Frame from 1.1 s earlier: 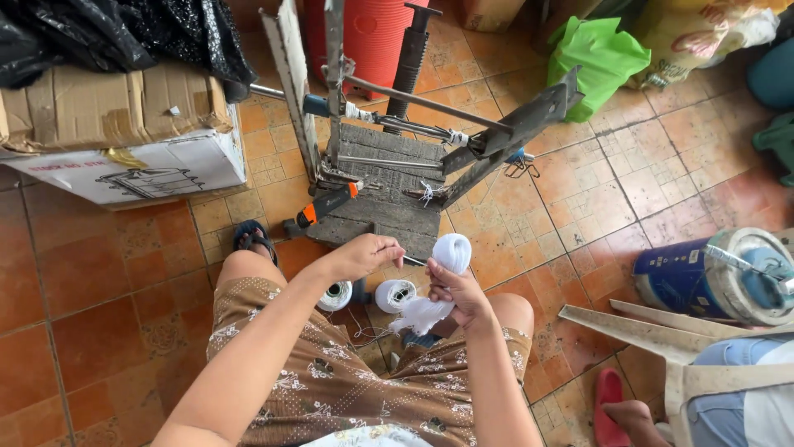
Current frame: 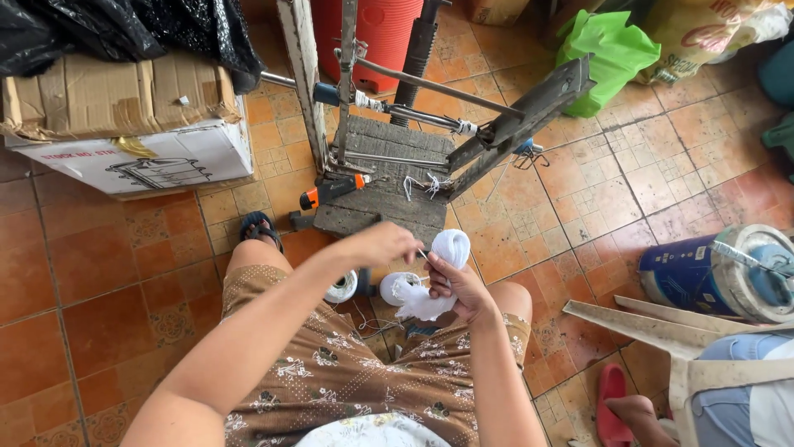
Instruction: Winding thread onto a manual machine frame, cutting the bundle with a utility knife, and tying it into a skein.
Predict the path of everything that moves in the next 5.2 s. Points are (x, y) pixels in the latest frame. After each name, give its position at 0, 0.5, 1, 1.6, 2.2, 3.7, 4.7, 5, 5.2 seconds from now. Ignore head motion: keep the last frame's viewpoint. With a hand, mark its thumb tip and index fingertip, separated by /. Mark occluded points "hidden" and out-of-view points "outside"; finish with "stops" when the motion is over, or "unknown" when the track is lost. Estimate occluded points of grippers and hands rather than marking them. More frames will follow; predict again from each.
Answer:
white thread bundle: (440, 276) (436, 273) (407, 291) (392, 316) (388, 275) (368, 304) (447, 218) (460, 191) (435, 205)
left hand: (412, 244)/(407, 266) (413, 265)/(425, 257) (434, 211)/(435, 233) (422, 280)/(417, 294) (378, 281)/(381, 296) (391, 257)/(381, 256) (426, 214)/(421, 221) (451, 186)/(442, 193) (406, 210)/(398, 215)
right hand: (429, 255)/(428, 268) (425, 254)/(427, 266) (388, 287)/(398, 297) (376, 310)/(377, 298) (404, 253)/(373, 262) (384, 275)/(385, 279) (469, 178)/(466, 186) (485, 183)/(481, 186) (428, 207)/(426, 211)

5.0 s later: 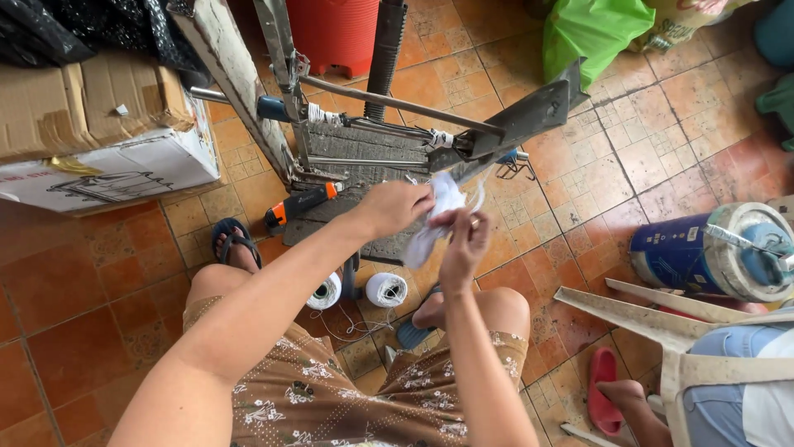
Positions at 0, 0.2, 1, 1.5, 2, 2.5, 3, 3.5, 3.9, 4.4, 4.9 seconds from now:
white thread bundle: (437, 214) (413, 220) (413, 221) (415, 217) (408, 219) (402, 225) stops
left hand: (427, 206)/(419, 213) (382, 226)/(374, 231) (382, 236)/(386, 232) (388, 243)/(389, 240) (385, 228)/(383, 241) (363, 217)/(367, 222) (358, 224)/(357, 221) (359, 231)/(366, 228) (366, 219)/(368, 210) (367, 226)/(369, 204) (368, 228)/(370, 225)
right hand: (464, 207)/(460, 211) (405, 225)/(403, 229) (384, 232)/(379, 240) (385, 245)/(386, 237) (384, 237)/(384, 237) (374, 249)/(385, 252) (378, 256)/(385, 257) (389, 246)/(388, 232) (373, 249)/(377, 249) stops

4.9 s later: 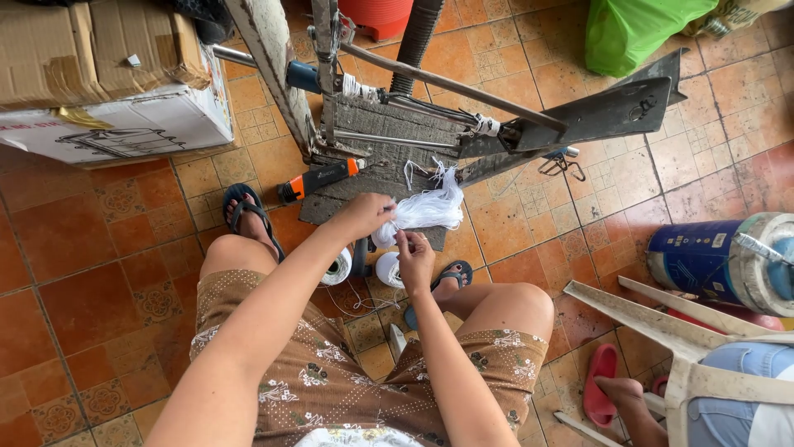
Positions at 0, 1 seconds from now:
left hand: (393, 212)/(395, 207) (388, 220)/(385, 223)
right hand: (401, 232)/(396, 236) (385, 228)/(388, 221)

